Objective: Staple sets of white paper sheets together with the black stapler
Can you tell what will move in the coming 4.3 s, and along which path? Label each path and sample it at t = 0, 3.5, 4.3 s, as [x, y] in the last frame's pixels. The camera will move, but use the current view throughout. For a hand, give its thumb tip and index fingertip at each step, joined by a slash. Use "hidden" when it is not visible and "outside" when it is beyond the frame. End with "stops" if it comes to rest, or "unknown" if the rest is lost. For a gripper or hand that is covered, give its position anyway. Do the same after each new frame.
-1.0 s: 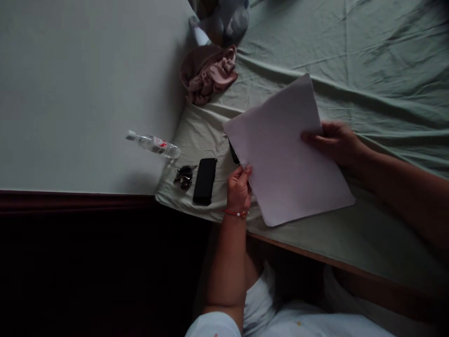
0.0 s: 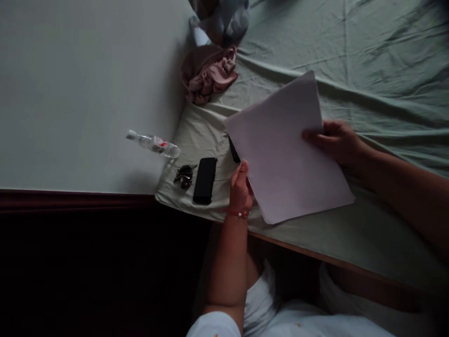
stack of white paper sheets: [290, 150] [272, 126] [275, 124]
left hand: [246, 160]/[252, 160] [232, 173]/[230, 179] [232, 163]/[228, 175]
right hand: [301, 137]/[304, 139] [297, 145]/[302, 136] [310, 121]/[321, 130]

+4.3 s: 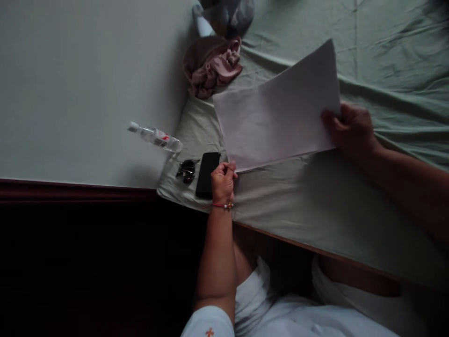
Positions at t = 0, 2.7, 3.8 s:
right hand: [318, 115]/[329, 125] [325, 107]/[331, 122] [320, 111]/[329, 127]

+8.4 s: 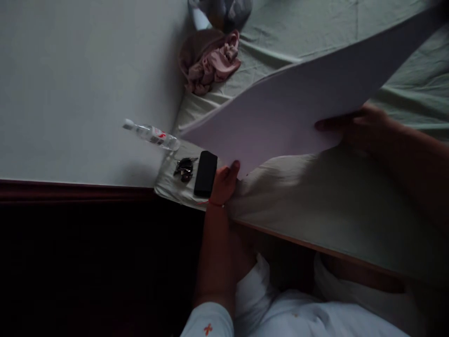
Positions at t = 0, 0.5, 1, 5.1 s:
stack of white paper sheets: [291, 110] [279, 131] [329, 187] [323, 184]
right hand: [315, 130]/[319, 114] [325, 117]/[323, 110] [318, 149]/[319, 151] [310, 147]/[304, 148]

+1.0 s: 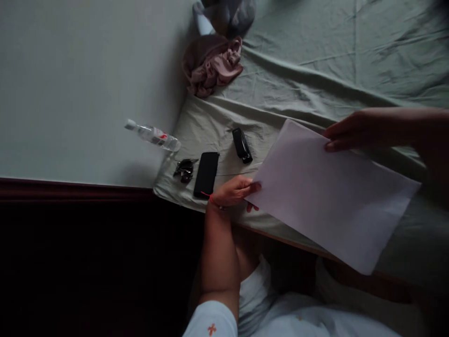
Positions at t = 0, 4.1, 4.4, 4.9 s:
stack of white paper sheets: [330, 190] [323, 187] [332, 194] [333, 205]
left hand: [265, 186]/[258, 203] [107, 175]/[207, 203] [253, 135]/[249, 148] [262, 171]/[272, 174]
right hand: [318, 153]/[320, 155] [311, 150]/[304, 152] [321, 152]/[310, 158] [315, 161]/[306, 168]

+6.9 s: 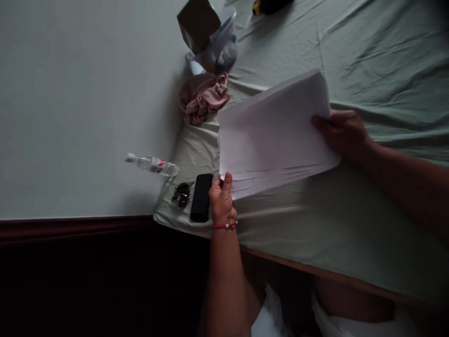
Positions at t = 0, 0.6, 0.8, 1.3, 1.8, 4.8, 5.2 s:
stack of white paper sheets: [279, 134] [278, 124] [277, 123] [274, 133] [275, 135] [281, 159] [275, 136]
left hand: [230, 170]/[229, 176] [237, 173]/[229, 180] [233, 172]/[228, 182] [222, 173]/[224, 181] [217, 172]/[221, 176] [237, 193]/[232, 186] [233, 182]/[229, 175]
right hand: [307, 120]/[319, 133] [315, 113]/[320, 129] [312, 115]/[321, 131] [311, 118]/[311, 130] [309, 120]/[313, 133] unknown

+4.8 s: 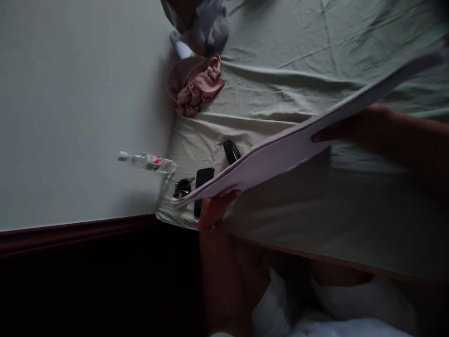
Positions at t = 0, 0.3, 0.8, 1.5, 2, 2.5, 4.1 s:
stack of white paper sheets: [288, 148] [282, 123] [297, 173] [322, 190] [321, 191] [330, 196] [338, 196]
left hand: [243, 187]/[236, 179] [238, 175]/[233, 168] [247, 187]/[247, 184] [254, 189]/[249, 194] [245, 182]/[243, 183] [235, 175]/[231, 171] [230, 170]/[229, 159]

